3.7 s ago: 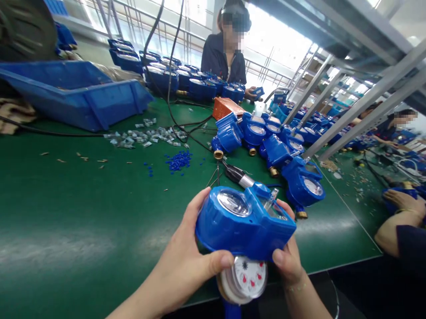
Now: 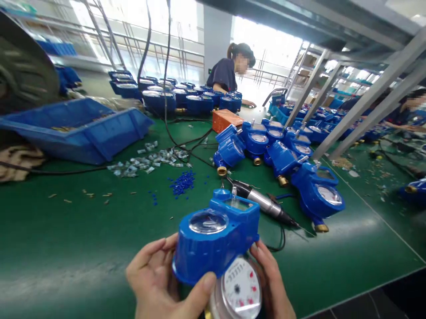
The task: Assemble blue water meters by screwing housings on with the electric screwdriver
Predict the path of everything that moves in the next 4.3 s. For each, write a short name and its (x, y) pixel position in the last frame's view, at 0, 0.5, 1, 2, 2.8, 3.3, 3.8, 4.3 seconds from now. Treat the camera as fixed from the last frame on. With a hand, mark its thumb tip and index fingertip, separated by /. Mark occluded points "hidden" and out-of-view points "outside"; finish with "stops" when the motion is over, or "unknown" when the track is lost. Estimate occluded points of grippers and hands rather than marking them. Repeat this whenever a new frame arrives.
blue plastic meter housing: (216, 237) (225, 239) (208, 256) (209, 286) (193, 291) (191, 294) (193, 288) (183, 271)
water meter body with white dial: (238, 289) (221, 318) outside outside outside outside outside (230, 310)
right hand: outside/(259, 252) outside/(217, 285) outside/(190, 312) outside/(218, 216) outside/(203, 235) outside/(199, 239) outside/(199, 237) (222, 277)/(232, 221)

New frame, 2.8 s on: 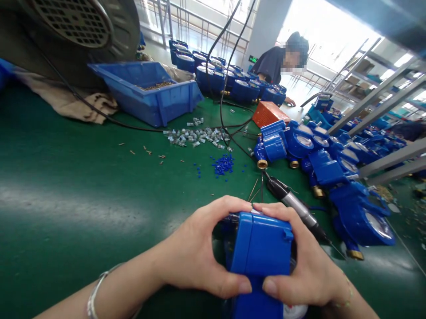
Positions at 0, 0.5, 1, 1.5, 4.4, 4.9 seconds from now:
blue plastic meter housing: (260, 261) (258, 263) (256, 258) (240, 240) hidden hidden
water meter body with white dial: (294, 303) (293, 311) (296, 307) (311, 293) (348, 245) (348, 245)
left hand: (248, 299)/(254, 213) (248, 300)/(252, 215) (237, 296)/(252, 209) (247, 238)/(213, 189) unknown
right hand: (265, 298)/(265, 215) (261, 296)/(263, 217) (257, 293)/(263, 216) (280, 258)/(284, 210) unknown

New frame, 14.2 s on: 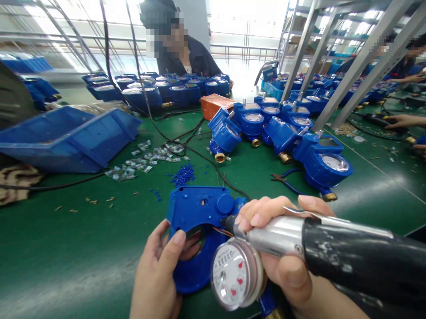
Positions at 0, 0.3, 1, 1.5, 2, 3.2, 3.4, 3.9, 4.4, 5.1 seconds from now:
silver and black electric screwdriver: (310, 240) (302, 241) (296, 251) (289, 246) (281, 252) (252, 264) (236, 269) (253, 263) (254, 262) (260, 262)
left hand: (187, 228)/(172, 216) (185, 228)/(172, 217) (187, 228)/(175, 217) (190, 229)/(177, 217) (188, 231)/(176, 221) (185, 238)/(177, 226) stops

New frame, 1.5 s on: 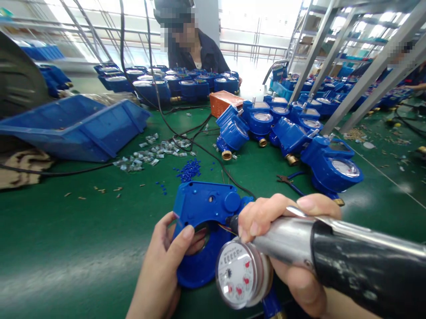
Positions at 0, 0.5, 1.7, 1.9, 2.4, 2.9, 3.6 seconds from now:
silver and black electric screwdriver: (313, 248) (304, 253) (271, 263) (257, 267) (270, 262) (272, 261) (278, 262)
left hand: (197, 224)/(183, 211) (196, 225)/(182, 215) (192, 232)/(183, 220) stops
right hand: (306, 283)/(312, 212) (294, 286)/(298, 225) (278, 317)/(279, 230) unknown

